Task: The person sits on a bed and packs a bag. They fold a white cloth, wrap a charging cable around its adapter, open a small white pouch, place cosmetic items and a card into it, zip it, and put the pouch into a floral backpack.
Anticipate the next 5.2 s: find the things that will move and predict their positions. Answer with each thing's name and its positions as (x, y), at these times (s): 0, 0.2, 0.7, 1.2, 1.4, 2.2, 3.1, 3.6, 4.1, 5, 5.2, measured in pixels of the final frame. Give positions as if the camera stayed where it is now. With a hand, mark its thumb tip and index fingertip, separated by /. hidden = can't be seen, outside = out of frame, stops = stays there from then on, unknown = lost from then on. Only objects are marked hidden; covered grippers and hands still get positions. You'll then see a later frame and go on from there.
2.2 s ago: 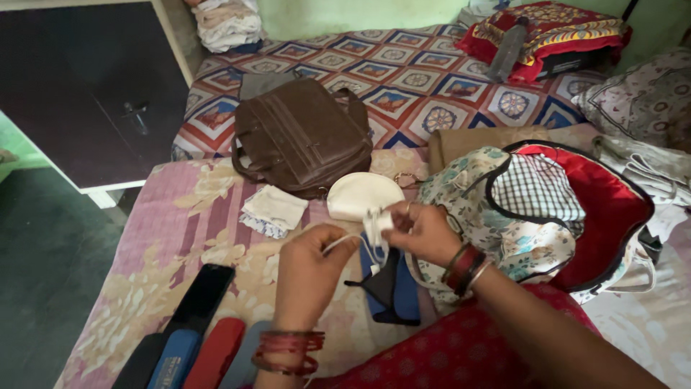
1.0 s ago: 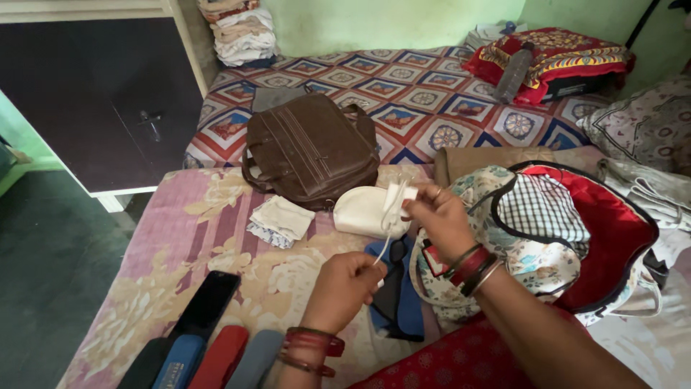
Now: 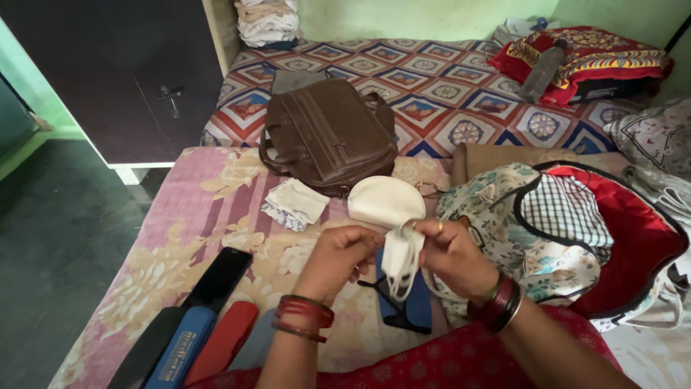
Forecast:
white charger with cable: (401, 252) (414, 213) (416, 210) (397, 229) (389, 235) (382, 245) stops
left hand: (376, 239)/(384, 244) (377, 243)/(387, 249) (382, 261)/(389, 253) (372, 258)/(384, 254) (376, 256)/(386, 253) (369, 245)/(371, 249) (374, 253)/(373, 260) (375, 254)/(373, 259) (374, 249)/(371, 251) (386, 247)/(377, 236) (384, 246)/(382, 241)
right hand: (414, 256)/(400, 236) (428, 214)/(414, 202) (426, 211)/(420, 203) (404, 236)/(398, 224) (394, 244)/(388, 234) (388, 254)/(381, 244) (384, 258)/(377, 249) (381, 265)/(373, 253) (387, 254)/(380, 247) (378, 271)/(373, 266) (377, 272)/(371, 267)

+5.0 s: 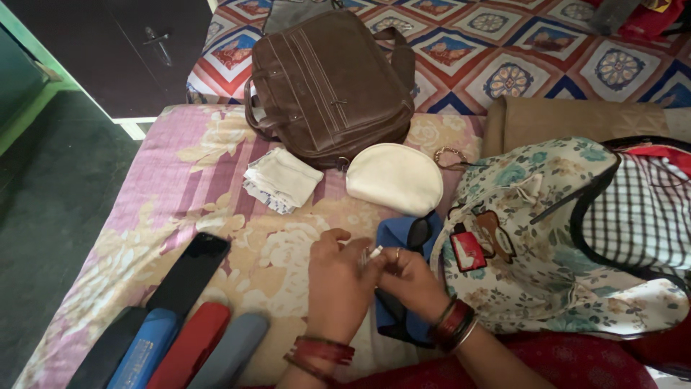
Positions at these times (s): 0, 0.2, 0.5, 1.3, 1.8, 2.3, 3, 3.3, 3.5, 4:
white charger with cable: (374, 255) (373, 255) (370, 257) (364, 262) (346, 263) (334, 255) (264, 218) stops
small white zip pouch: (394, 178) (394, 178) (394, 178) (394, 178) (394, 178) (394, 178) (394, 178) (394, 178) (394, 178) (402, 190)
left hand: (378, 258)/(367, 243) (376, 257)/(374, 249) (364, 247)/(362, 241) (380, 263)/(366, 246) (354, 253)/(348, 244) (338, 245)/(332, 238) (272, 227)/(221, 228) (358, 222)/(349, 211) (374, 191)/(359, 180) (383, 186)/(362, 183)
right hand: (374, 276)/(368, 269) (372, 277)/(365, 271) (369, 284)/(359, 272) (377, 265)/(371, 254) (377, 269)/(368, 239) (374, 264)/(356, 241) (386, 247)/(369, 229) (413, 221)/(401, 208) (422, 217)/(409, 205) (424, 226)/(414, 214)

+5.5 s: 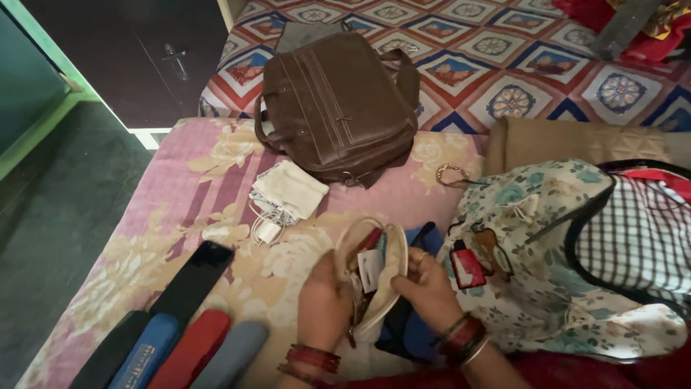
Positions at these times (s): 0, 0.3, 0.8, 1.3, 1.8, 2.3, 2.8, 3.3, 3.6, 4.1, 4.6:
small white zip pouch: (373, 277) (368, 265) (375, 265) (369, 263) (353, 268) (336, 279) (343, 286) (344, 293) (350, 300) (359, 295) (371, 275)
red and gold lipstick: (369, 241) (356, 238) (366, 231) (361, 234) (345, 235) hidden hidden hidden hidden hidden (293, 262)
left hand: (343, 283)/(332, 250) (325, 278)/(317, 244) (365, 284)/(347, 243) (369, 289)/(372, 262) (366, 292)/(339, 241) (368, 288)/(318, 241) (346, 273)/(334, 249) (327, 269)/(340, 258) (334, 273)/(348, 262) (337, 271)/(353, 262) (322, 275)/(320, 261)
right hand: (394, 279)/(389, 256) (402, 275)/(398, 246) (392, 278)/(388, 249) (393, 280)/(388, 248) (387, 295)/(375, 257) (364, 331)/(352, 291) (369, 273)/(357, 259) (372, 275)/(363, 257) (372, 287)/(358, 275) (368, 281)/(368, 259) (384, 256)/(385, 242)

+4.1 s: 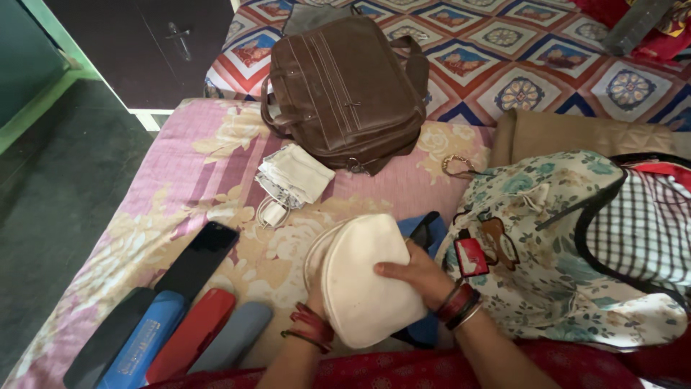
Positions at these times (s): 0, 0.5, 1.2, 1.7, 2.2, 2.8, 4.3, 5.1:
small white zip pouch: (367, 280) (380, 260) (364, 264) (349, 253) (347, 239) (356, 223) (402, 245) (411, 272)
red and gold lipstick: hidden (303, 245) hidden hidden hidden hidden (291, 322) (291, 322)
left hand: (345, 255)/(360, 248) (329, 259)/(328, 246) (300, 264)/(270, 242) (303, 249)/(309, 252) (298, 243)/(306, 235) (297, 229)/(309, 217) (405, 310)/(399, 306) (398, 276)/(393, 236)
right hand: (377, 266)/(377, 245) (394, 243)/(394, 228) (376, 283)/(373, 228) (382, 267)/(387, 216) (390, 275)/(389, 214) (406, 266)/(411, 195) (441, 235)/(432, 223) (420, 273)/(409, 244)

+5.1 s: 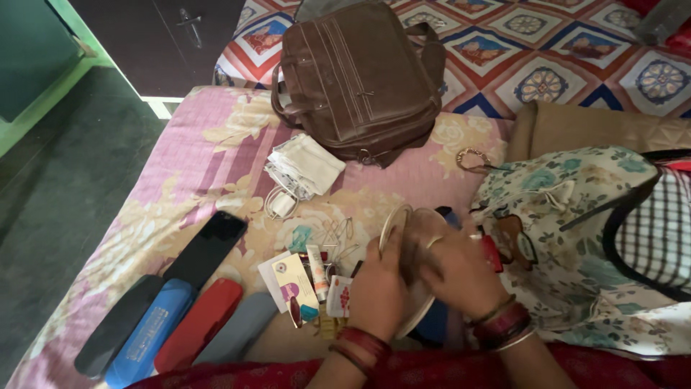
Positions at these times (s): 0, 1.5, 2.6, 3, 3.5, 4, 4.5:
small white zip pouch: (415, 265) (430, 253) (401, 281) (414, 260) stops
white card with red dots: (341, 296) (341, 296) (341, 296) (341, 296) (341, 296) (343, 295) (336, 278)
left hand: (401, 269)/(397, 227) (401, 296)/(414, 274) (305, 300)/(308, 274) (258, 319)/(262, 293) (242, 251)/(240, 233) (265, 264)/(265, 251) (274, 270)/(273, 261)
right hand: (424, 267)/(413, 236) (414, 318)/(412, 276) (389, 371)/(378, 315) (363, 369)/(349, 315) (327, 297)/(313, 273) (352, 300)/(348, 289) (337, 275)/(354, 264)

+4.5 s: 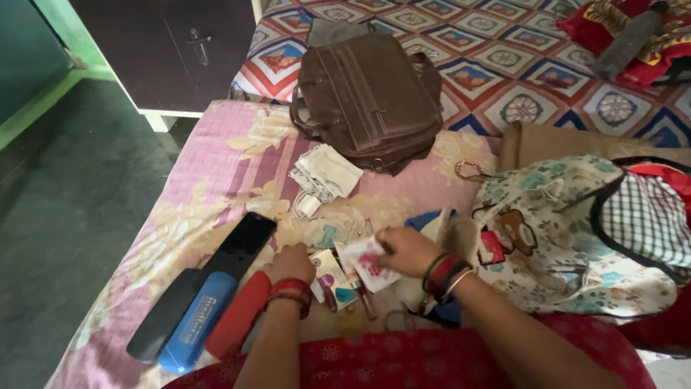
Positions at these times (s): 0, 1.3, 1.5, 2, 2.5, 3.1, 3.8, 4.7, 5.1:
white card with red dots: (371, 264) (402, 226) (407, 227) (389, 241) (380, 246) (367, 246) (417, 237) (407, 241) (392, 212)
white card with dark dots: hidden hidden hidden (404, 323) (404, 323) (404, 323) (404, 323) (382, 237) (399, 239)
small white cosmetic tube: (347, 263) (360, 239) hidden hidden hidden hidden (329, 253) hidden hidden
left hand: (307, 262)/(304, 255) (342, 237)/(356, 229) (358, 277)/(371, 257) (371, 238)/(369, 243) (361, 234)/(355, 235) (345, 231)/(347, 235) (364, 289)/(367, 260) (347, 232)/(356, 220) (370, 238)/(382, 226)
right hand: (372, 261)/(386, 252) (406, 218)/(399, 214) (410, 218)/(403, 216) (387, 230)/(380, 228) (374, 237)/(370, 232) (362, 239)/(360, 240) (416, 234)/(407, 234) (407, 235)/(397, 237) (410, 221)/(389, 224)

